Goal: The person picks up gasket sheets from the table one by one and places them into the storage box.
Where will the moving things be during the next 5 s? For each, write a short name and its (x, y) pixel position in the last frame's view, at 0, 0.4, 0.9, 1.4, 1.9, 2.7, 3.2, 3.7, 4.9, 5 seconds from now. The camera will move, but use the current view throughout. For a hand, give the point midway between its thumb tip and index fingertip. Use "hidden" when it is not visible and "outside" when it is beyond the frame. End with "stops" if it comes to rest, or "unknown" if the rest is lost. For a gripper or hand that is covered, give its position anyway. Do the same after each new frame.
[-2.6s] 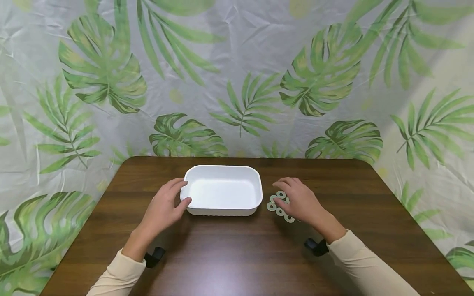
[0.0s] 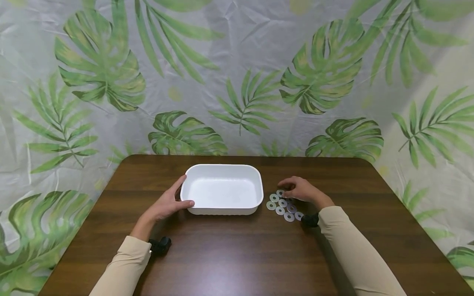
silver metal washer: (281, 193) (280, 192) (281, 190) (281, 189) (281, 190) (280, 176) (265, 166) (235, 165) (223, 174) (223, 174)
right hand: (283, 190) (283, 191) (283, 190) (283, 190) (284, 191) (281, 177) (266, 168) (236, 167) (226, 176) (226, 176)

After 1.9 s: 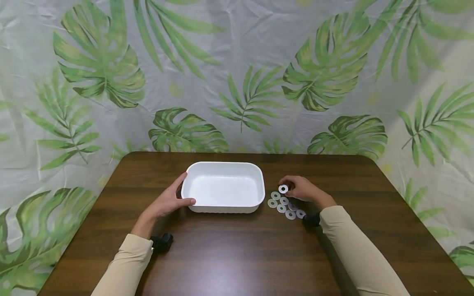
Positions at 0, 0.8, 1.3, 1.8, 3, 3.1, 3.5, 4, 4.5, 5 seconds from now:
silver metal washer: (283, 188) (282, 174) (266, 165) (236, 164) (225, 173) (225, 173) (221, 197) stops
right hand: (285, 189) (283, 176) (268, 166) (238, 165) (227, 175) (227, 175) (228, 171) (241, 178) (270, 181) (289, 180)

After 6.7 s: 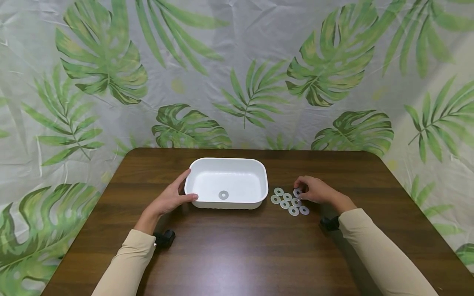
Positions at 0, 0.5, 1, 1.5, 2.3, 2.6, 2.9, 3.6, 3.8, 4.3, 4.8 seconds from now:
silver metal washer: (298, 192) (299, 192) (298, 192) (300, 188) (291, 175) (284, 169) (272, 171) (245, 168) (240, 167) (231, 170) (232, 169)
right hand: (299, 192) (299, 192) (299, 192) (300, 188) (292, 176) (286, 170) (274, 172) (247, 170) (242, 169) (233, 171) (234, 170)

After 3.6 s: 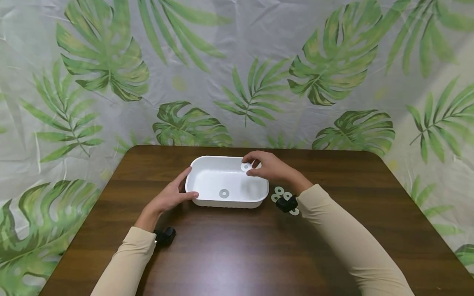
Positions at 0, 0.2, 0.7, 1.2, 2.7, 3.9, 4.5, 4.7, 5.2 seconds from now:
silver metal washer: (246, 167) (241, 166) (232, 168) (233, 167) (233, 185) stops
right hand: (248, 168) (243, 168) (234, 169) (235, 169) (254, 173) (303, 195) (307, 206) stops

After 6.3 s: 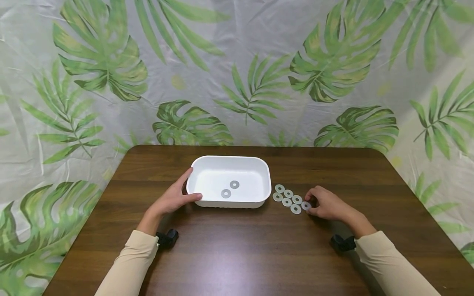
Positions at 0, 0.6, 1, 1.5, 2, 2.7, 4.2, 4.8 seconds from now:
silver metal washer: (306, 206) (307, 205) (307, 204) (307, 205) (308, 200) (301, 181) (265, 165) (250, 162)
right hand: (309, 206) (309, 205) (308, 205) (307, 205) (308, 201) (302, 182) (266, 166) (251, 164)

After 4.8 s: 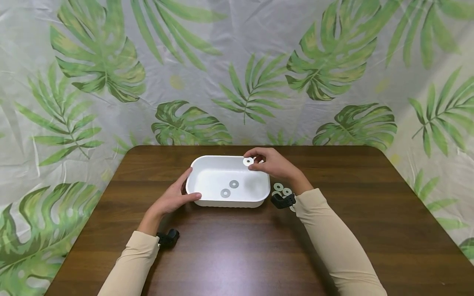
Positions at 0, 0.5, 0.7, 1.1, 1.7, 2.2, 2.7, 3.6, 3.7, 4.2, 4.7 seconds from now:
silver metal washer: (248, 161) (244, 162) (244, 164) (245, 164) (246, 184) stops
right hand: (249, 163) (245, 164) (246, 165) (247, 165) (249, 158) (262, 162) (273, 172) (298, 188) (298, 190) (299, 193) (297, 197)

